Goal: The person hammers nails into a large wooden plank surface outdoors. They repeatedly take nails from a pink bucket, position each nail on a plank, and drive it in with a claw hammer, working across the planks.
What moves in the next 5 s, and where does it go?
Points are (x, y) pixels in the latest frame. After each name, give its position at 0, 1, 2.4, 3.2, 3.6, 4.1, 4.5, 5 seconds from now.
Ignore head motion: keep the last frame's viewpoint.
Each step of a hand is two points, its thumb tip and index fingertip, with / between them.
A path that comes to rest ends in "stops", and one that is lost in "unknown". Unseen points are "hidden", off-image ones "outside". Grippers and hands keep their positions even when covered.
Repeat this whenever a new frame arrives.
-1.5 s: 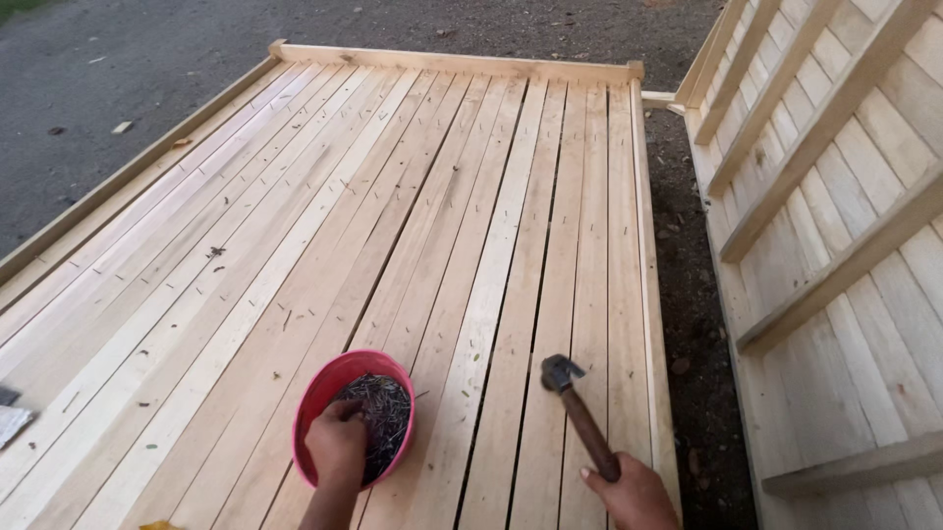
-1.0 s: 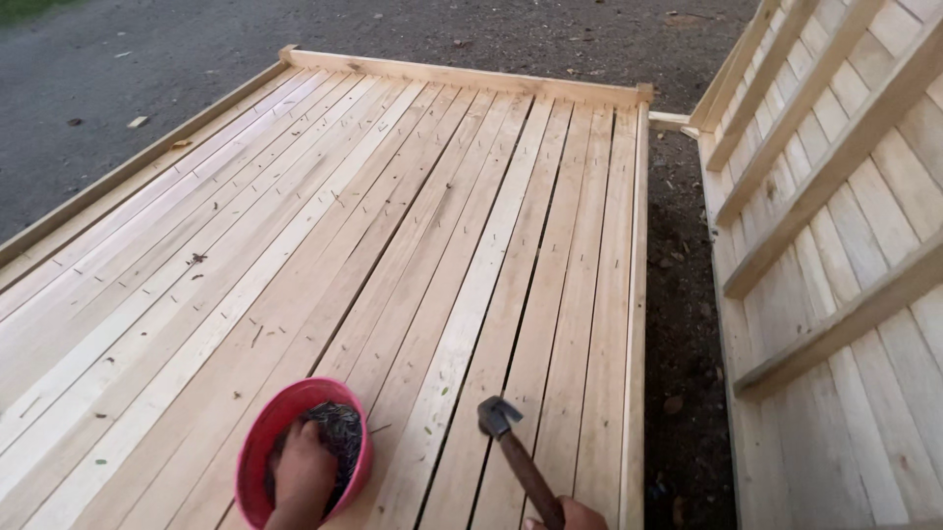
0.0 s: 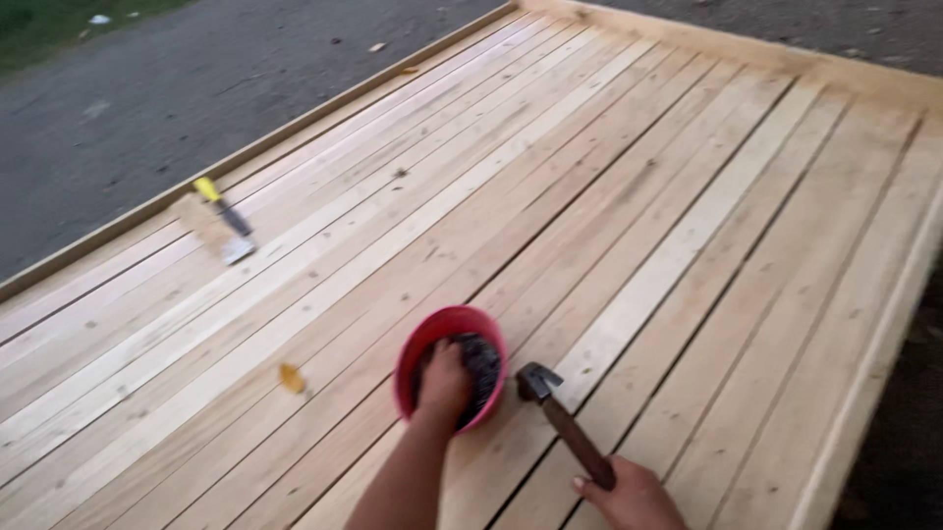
claw hammer with wooden handle: (561, 421) (519, 446) (485, 465) (472, 469) (477, 478) (475, 479) (475, 479) (468, 471)
pink bucket of nails: (451, 370) (191, 494) (170, 504) stops
left hand: (458, 350)/(463, 343) (210, 475)/(211, 462) (370, 437)/(369, 431) (385, 441)/(383, 436) (381, 435)/(381, 430) stops
right hand: (568, 476)/(593, 484) (522, 504)/(545, 525) (475, 527)/outside (460, 527)/outside outside/(491, 514) outside/(486, 522) (456, 529)/(498, 520) (446, 523)/(485, 525)

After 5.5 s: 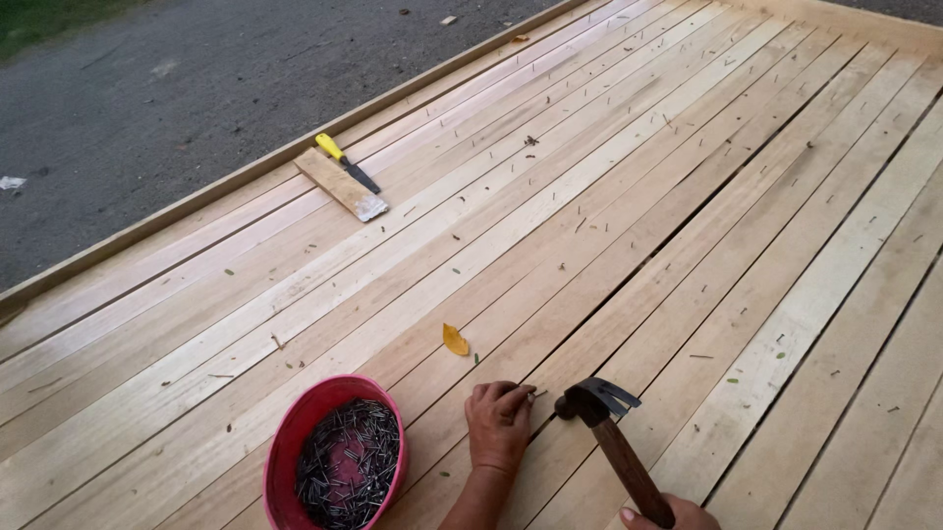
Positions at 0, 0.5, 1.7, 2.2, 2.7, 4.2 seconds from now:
claw hammer with wooden handle: (613, 445) (615, 444) (584, 438) (585, 440) (580, 430) (640, 456)
left hand: (530, 399)/(531, 393) (532, 410)/(534, 404) (533, 409)/(535, 405) (507, 410)/(512, 390) (506, 409)/(512, 391) (545, 392)/(549, 392)
right hand: (605, 498)/(627, 502) (608, 498)/(630, 505) (596, 497)/(619, 497) (592, 496)/(614, 490) (594, 492)/(618, 500) (646, 525)/outside

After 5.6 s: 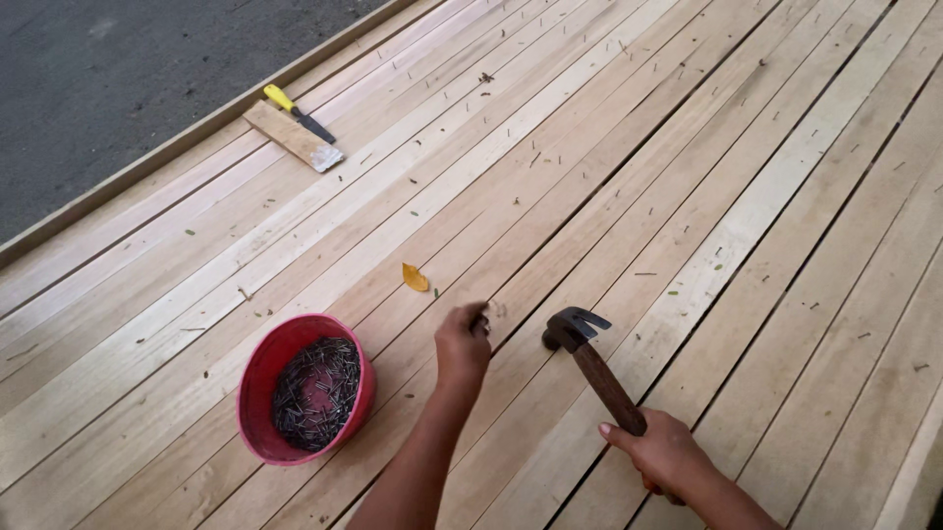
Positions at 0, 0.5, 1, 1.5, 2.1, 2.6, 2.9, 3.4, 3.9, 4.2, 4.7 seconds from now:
claw hammer with wooden handle: (595, 371) (595, 370) (597, 377) (581, 388) (592, 383) (588, 379) (611, 385) (603, 390) (591, 382) (580, 386) (572, 386)
small bunch of metal nails: (482, 321) (520, 351) (524, 353) hidden hidden hidden (526, 352) (521, 355) (522, 357) hidden hidden
left hand: (481, 317)/(484, 303) (524, 351)/(523, 348) (528, 354)/(524, 353) (526, 358)/(524, 357) (498, 367)/(499, 358) (513, 369)/(508, 354) (529, 357)/(527, 354) (522, 359)/(520, 355) (525, 360)/(524, 357) (524, 360)/(525, 357) (492, 367)/(494, 360)
right hand: (601, 426)/(629, 446) (601, 426)/(626, 445) (598, 428)/(627, 447) (591, 441)/(610, 452) (601, 438)/(624, 451) (596, 427)/(617, 435) (618, 435)/(639, 448) (614, 442)/(637, 452) (597, 433)/(617, 447) (590, 439)/(617, 456) (585, 441)/(610, 453)

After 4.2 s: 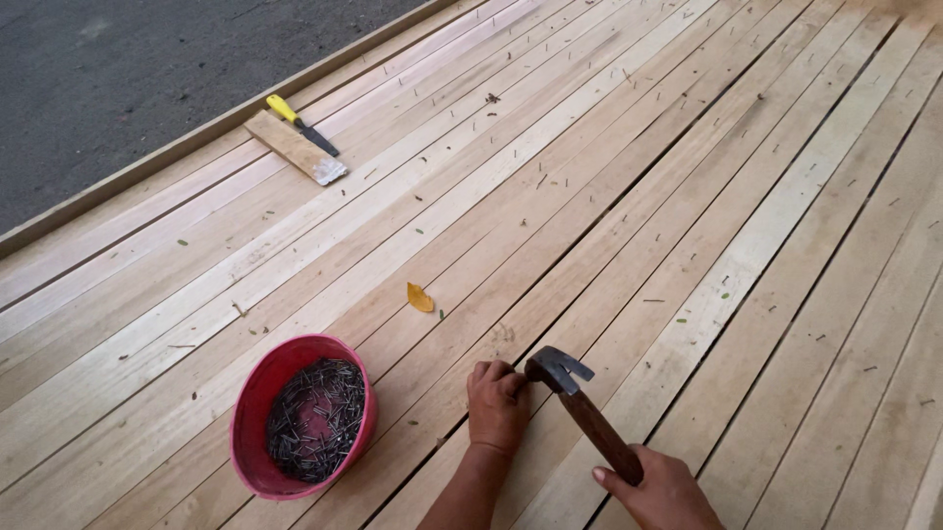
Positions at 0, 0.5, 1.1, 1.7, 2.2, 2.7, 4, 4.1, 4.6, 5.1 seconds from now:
claw hammer with wooden handle: (584, 412) (576, 412) (583, 407) (578, 407) (593, 400) (642, 412) stops
pink bucket of nails: (304, 417) (304, 417) (304, 417) (304, 417) (304, 417) (302, 406) (394, 334) stops
left hand: (526, 384)/(528, 381) (493, 390)/(496, 383) (500, 388)/(503, 380) (503, 383)/(505, 376) (501, 377)/(504, 369) (364, 341)/(337, 346) (416, 301)/(420, 292) (416, 301)/(423, 292) (524, 363)/(527, 356) (516, 407)/(523, 394)
right hand: (595, 468)/(621, 486) (590, 470)/(614, 483) (592, 460)/(610, 469) (589, 463)/(622, 475) (604, 459)/(634, 476) (648, 471)/(681, 500) (642, 469)/(673, 497) stops

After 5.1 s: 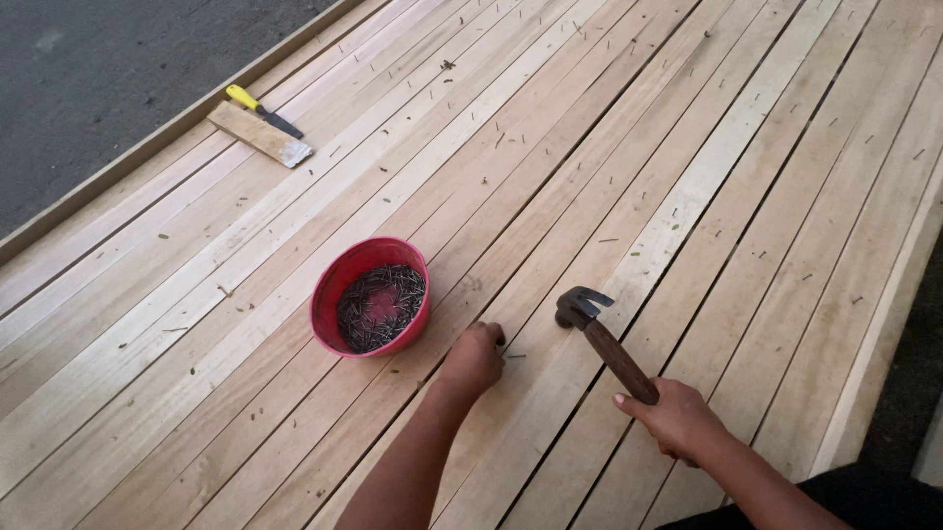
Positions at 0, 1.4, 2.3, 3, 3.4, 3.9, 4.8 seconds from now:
claw hammer with wooden handle: (609, 347) (603, 370) (593, 377) (591, 370) (585, 364) (585, 368) (601, 370)
left hand: (496, 356)/(503, 344) (523, 351)/(522, 347) (528, 358)/(525, 355) (503, 348)/(506, 334) (403, 296)/(400, 287) (407, 294)/(410, 288) (393, 275)/(392, 267)
right hand: (615, 396)/(645, 415) (619, 420)/(642, 429) (606, 427)/(626, 429) (610, 420)/(635, 420) (601, 415)/(629, 423) (602, 418)/(632, 429) (614, 420)/(647, 437)

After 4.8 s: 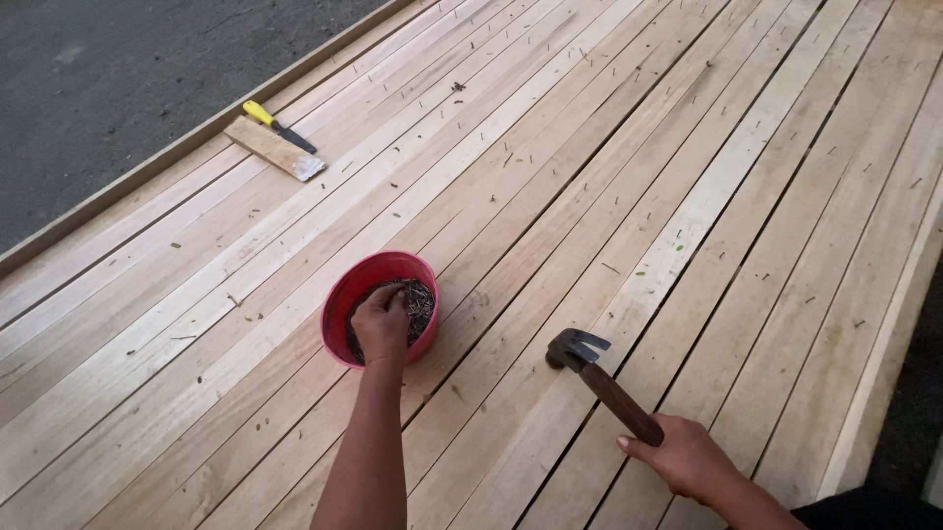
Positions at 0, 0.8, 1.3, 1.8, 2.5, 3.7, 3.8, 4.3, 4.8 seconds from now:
left hand: (401, 288)/(400, 280) (399, 289)/(407, 278) (400, 290)/(391, 270) (456, 313)/(461, 299) (496, 360)/(493, 330) (497, 344)/(501, 336) (495, 351)/(500, 338) (497, 365)/(501, 337) (493, 372)/(498, 340)
right hand: (618, 439)/(651, 457) (620, 439)/(653, 455) (618, 439)/(648, 456) (617, 441)/(643, 454) (605, 440)/(625, 448) (624, 440)/(654, 455) (622, 441)/(652, 459) (615, 435)/(651, 455) (602, 443)/(632, 469)

